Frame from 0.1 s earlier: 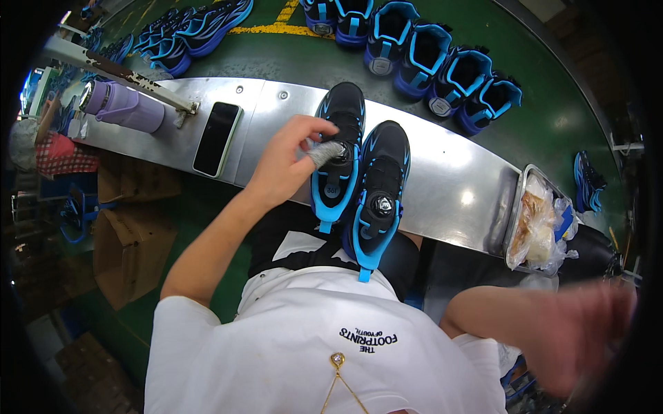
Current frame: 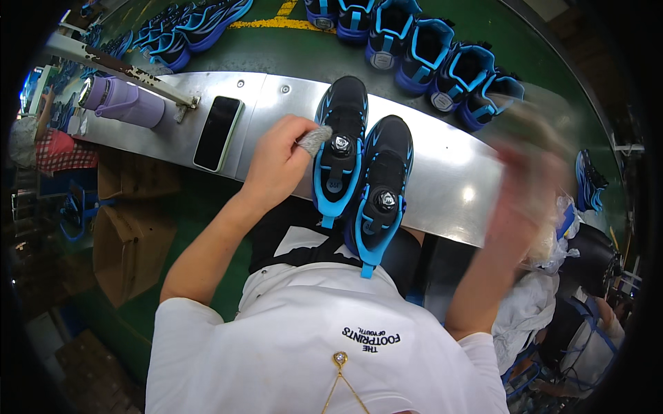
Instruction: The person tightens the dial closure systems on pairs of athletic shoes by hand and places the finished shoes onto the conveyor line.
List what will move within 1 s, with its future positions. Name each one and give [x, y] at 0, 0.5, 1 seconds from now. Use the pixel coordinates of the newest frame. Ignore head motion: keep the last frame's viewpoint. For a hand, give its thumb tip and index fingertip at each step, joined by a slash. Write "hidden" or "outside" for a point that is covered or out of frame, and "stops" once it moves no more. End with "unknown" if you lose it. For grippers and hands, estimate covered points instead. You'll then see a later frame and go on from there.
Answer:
left hand: [324, 143]/[327, 134] [339, 155]/[335, 140] [322, 156]/[346, 137]
right hand: [518, 230]/[533, 169] [346, 168]/[344, 127] [340, 150]/[340, 129]

